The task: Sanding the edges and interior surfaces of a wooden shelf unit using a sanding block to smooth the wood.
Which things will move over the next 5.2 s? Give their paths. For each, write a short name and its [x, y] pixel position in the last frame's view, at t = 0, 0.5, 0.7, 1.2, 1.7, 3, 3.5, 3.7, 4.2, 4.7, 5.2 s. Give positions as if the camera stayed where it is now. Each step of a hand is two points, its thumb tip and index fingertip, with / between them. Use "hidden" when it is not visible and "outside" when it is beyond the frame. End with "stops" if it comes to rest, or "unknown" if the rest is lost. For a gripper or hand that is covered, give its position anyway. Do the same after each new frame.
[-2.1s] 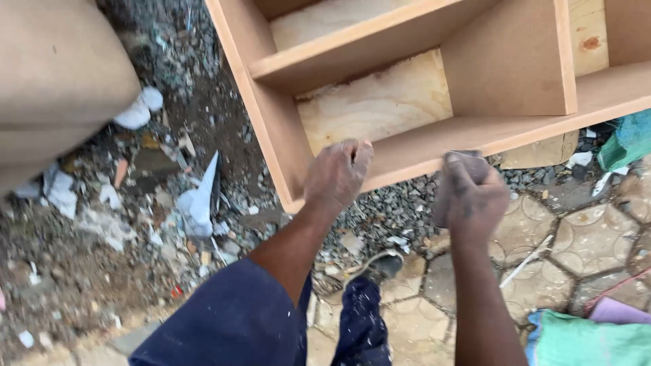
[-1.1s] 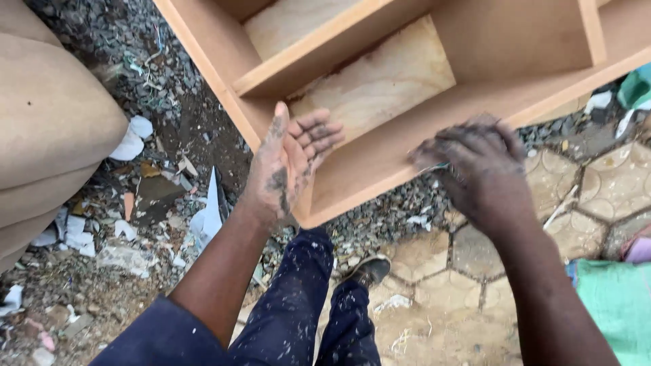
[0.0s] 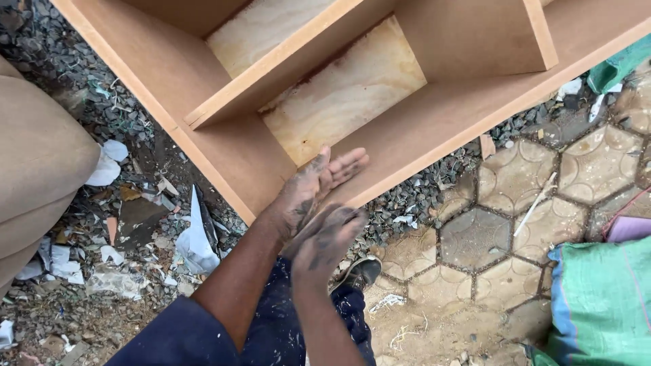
folded dark sandpaper sanding block: [313, 230] [314, 233] [489, 135] [497, 149] [517, 145] [524, 142] [491, 161] [484, 174] [426, 207] [463, 178] [536, 143]
left hand: [324, 142]/[363, 150] [336, 151]/[367, 164] [373, 185]/[384, 170] [441, 155]/[415, 142] [419, 127]/[397, 164] [401, 143]/[396, 166] [407, 134]/[399, 163] [410, 133]/[400, 163] [413, 131]/[402, 163] [402, 143]/[401, 165] [400, 150]/[404, 170]
right hand: [325, 198]/[358, 196] [333, 204]/[375, 209] [539, 88]/[550, 118] [495, 103]/[492, 132] [532, 125]/[528, 143] [517, 118]/[518, 128] [482, 144]/[490, 139] [472, 151]/[478, 162] [406, 190]/[422, 190] [456, 162]/[468, 167] [527, 123]/[532, 138]

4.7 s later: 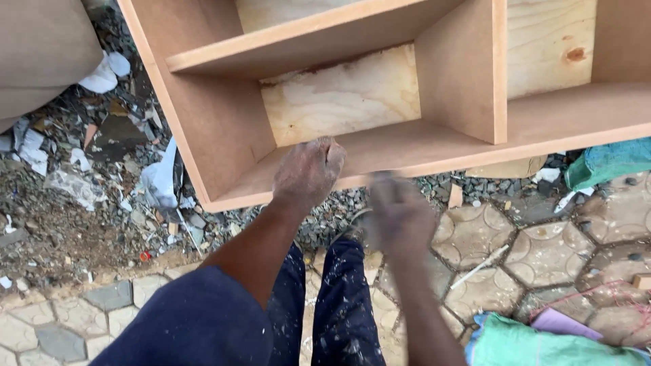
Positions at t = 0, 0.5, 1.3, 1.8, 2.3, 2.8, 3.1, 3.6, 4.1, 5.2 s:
folded dark sandpaper sanding block: [382, 201] [449, 194] [385, 186] [587, 173] [391, 178] [402, 180] [509, 159] [296, 200] [240, 203] [450, 153]
left hand: [336, 148]/[333, 168] [335, 154]/[334, 174] [327, 148]/[332, 166] [419, 176]/[408, 150] [436, 121]/[461, 134] [325, 187]/[350, 159] [290, 206]/[306, 160] [290, 181]/[298, 189] [255, 143]/[284, 154] [236, 200]/[246, 175]
right hand: [380, 185]/[392, 194] [446, 174]/[449, 189] [331, 227]/[355, 193] [585, 177]/[588, 168] [435, 169]/[427, 160] [411, 148]/[441, 180] [520, 112]/[564, 153] [296, 166]/[324, 176] [247, 179]/[287, 177] [450, 130]/[479, 169]

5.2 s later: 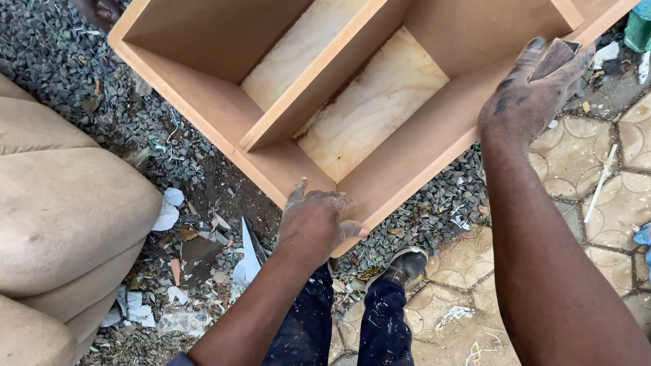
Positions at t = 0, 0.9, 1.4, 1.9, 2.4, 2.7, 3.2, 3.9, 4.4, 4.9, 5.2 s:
folded dark sandpaper sanding block: [549, 63] [356, 253] [369, 235] [374, 237] [442, 138] [411, 159] [522, 96] [522, 114] outside [613, 35] [551, 86]
left hand: [368, 232]/[357, 208] [345, 176]/[333, 187] [347, 175]/[329, 197] [343, 178]/[332, 200] [352, 180]/[333, 198] [345, 174]/[331, 196] [351, 175]/[333, 194] [525, 66]/[500, 74] [580, 49]/[522, 53] [521, 50]/[504, 87] [504, 65]/[496, 98]
right hand: [540, 40]/[592, 58] [344, 260]/[359, 259] [350, 238]/[373, 237] [358, 235]/[368, 234] [413, 158]/[412, 130] [381, 174]/[396, 135] [492, 82]/[549, 60] [553, 85]/[545, 87] outside [632, 19]/[636, 40] [542, 83]/[563, 100]

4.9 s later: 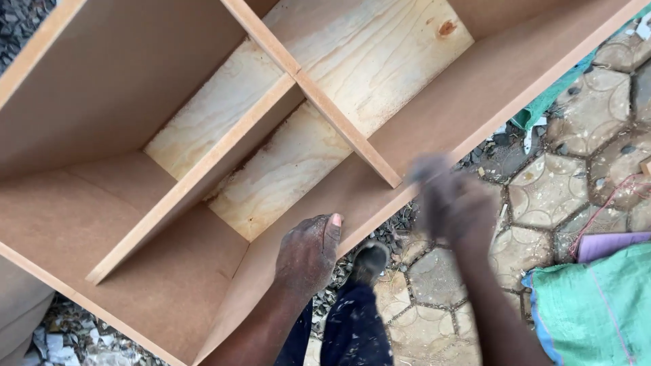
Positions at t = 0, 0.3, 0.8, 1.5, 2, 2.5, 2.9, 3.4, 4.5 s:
folded dark sandpaper sanding block: [431, 191] [365, 249] [376, 241] [456, 211] [391, 250] [387, 252] [392, 248] [376, 257] [339, 265]
left hand: [337, 218]/[340, 231] [331, 222]/[328, 246] [322, 221]/[321, 248] [328, 225]/[323, 244] [320, 228]/[318, 249] [330, 228]/[325, 241] [334, 231]/[326, 245] [324, 232]/[322, 247] [306, 294]/[298, 281]
right hand: [441, 184]/[450, 197] [356, 246]/[373, 262] [360, 248]/[377, 259] [455, 212]/[443, 208] [373, 249]/[383, 240] [371, 244]/[381, 248] [377, 242]/[400, 224] [362, 261]/[365, 254] [331, 298]/[319, 277]

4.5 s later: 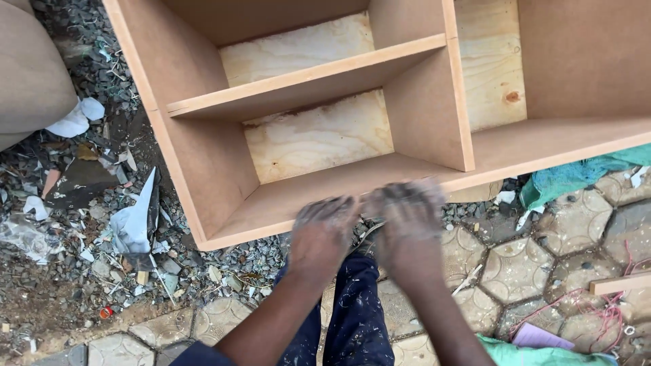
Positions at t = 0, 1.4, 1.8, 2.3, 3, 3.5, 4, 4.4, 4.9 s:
folded dark sandpaper sanding block: [405, 201] [329, 217] [321, 219] [366, 202] [339, 205] [280, 221] [319, 208] [418, 182] [297, 220]
left hand: [362, 214]/[352, 204] [276, 219]/[282, 220] [278, 213]/[272, 241] [315, 202]/[300, 209] [304, 183]/[308, 197] [287, 164]/[290, 175] [271, 173]/[283, 189] [341, 234]/[330, 197] [247, 248]/[242, 232]
right hand: [381, 228]/[380, 205] [289, 261]/[292, 215] [300, 248]/[288, 213] [347, 224]/[347, 194] [307, 237]/[306, 196] [258, 263]/[248, 224] [316, 247]/[298, 202] [407, 201]/[399, 177] [275, 240]/[271, 222]

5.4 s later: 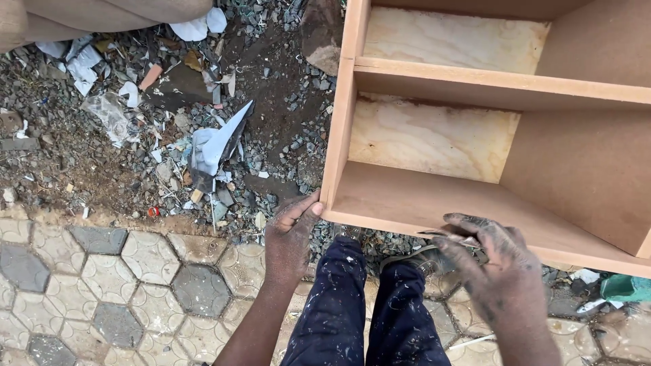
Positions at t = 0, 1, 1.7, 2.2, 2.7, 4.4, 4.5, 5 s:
folded dark sandpaper sanding block: [460, 239] [395, 221] [481, 239] [451, 237] [427, 225] outside outside outside
left hand: [320, 206]/[319, 192] [364, 215]/[319, 193] [414, 226]/[414, 211] [412, 219]/[401, 212] [410, 212]/[413, 201] [545, 256]/[540, 236] [551, 248]/[535, 237] [556, 221]/[506, 243]
right hand: [444, 243]/[452, 227] [371, 235]/[371, 223] [448, 241]/[441, 216] [441, 269]/[414, 233] [405, 233]/[400, 215] outside outside outside

